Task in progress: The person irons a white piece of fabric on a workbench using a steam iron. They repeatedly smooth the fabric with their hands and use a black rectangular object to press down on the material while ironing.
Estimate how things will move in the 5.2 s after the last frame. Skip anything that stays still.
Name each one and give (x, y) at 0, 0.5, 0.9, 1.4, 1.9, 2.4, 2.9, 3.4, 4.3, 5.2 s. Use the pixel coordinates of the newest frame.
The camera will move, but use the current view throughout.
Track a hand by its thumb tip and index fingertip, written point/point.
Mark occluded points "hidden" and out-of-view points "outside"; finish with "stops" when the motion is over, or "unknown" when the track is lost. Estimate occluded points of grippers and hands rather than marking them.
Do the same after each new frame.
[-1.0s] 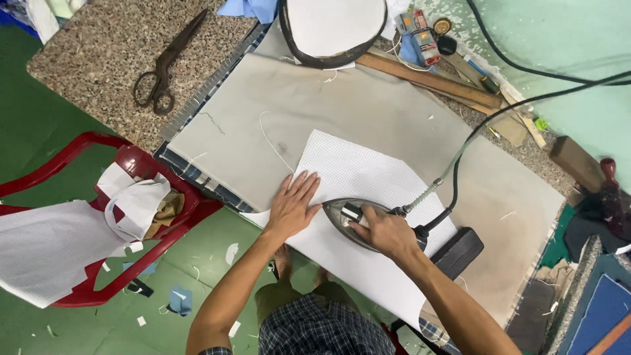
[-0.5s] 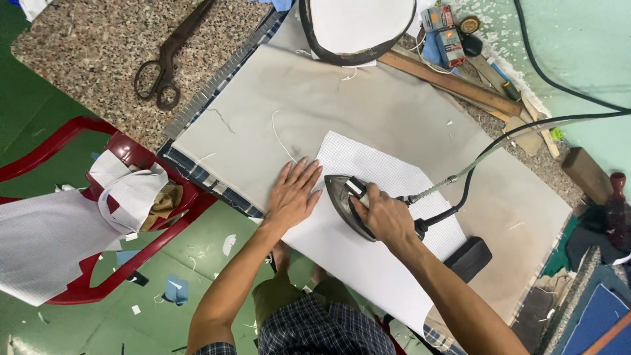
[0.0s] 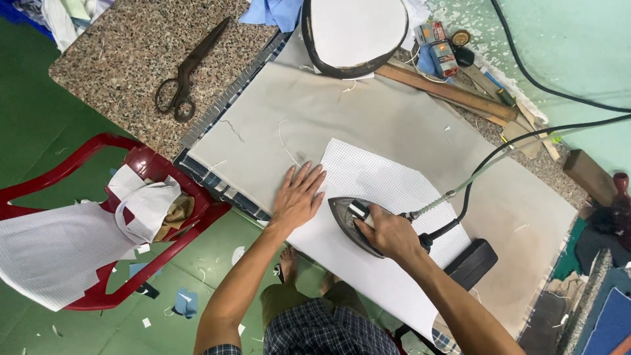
steam iron: (368, 226) (356, 206) (357, 209) (361, 211) (367, 216) (356, 201) (353, 196) (354, 196) (350, 188) (340, 179)
black rectangular block: (471, 264) (471, 264) (471, 264) (477, 265) (416, 259) (401, 247) (405, 249) (402, 247) (396, 238) (391, 230)
left hand: (324, 193)/(327, 172) (320, 192)/(320, 167) (322, 225)/(323, 206) (483, 298)/(474, 297) (412, 261)/(420, 268) (398, 257)/(415, 245) (407, 252)/(402, 242) (424, 242)/(396, 216) (408, 259)/(420, 240) (404, 253)/(414, 232)
right hand: (358, 224)/(371, 213) (346, 198)/(363, 192) (348, 198)/(363, 191) (347, 195)/(354, 184) (344, 208)/(360, 201) (334, 193)/(350, 183) (330, 188)/(346, 178) (332, 189)/(347, 180) (331, 183)/(342, 174) (319, 172)/(333, 163)

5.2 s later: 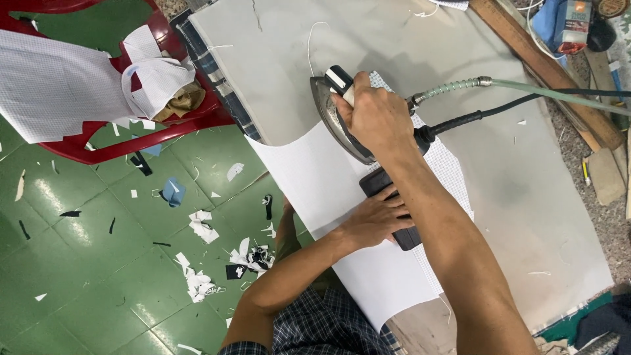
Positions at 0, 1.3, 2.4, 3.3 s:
steam iron: (359, 120) (348, 90) (437, 196) (492, 307)
black rectangular block: (392, 209) (389, 209) (389, 86) (427, 205)
left hand: (395, 240)/(418, 223) (391, 235)/(415, 224) (395, 117)/(410, 84) (406, 217)/(447, 214)
right hand: (336, 98)/(359, 95) (322, 69)/(347, 66) (426, 167)/(436, 181) (505, 282)/(503, 291)

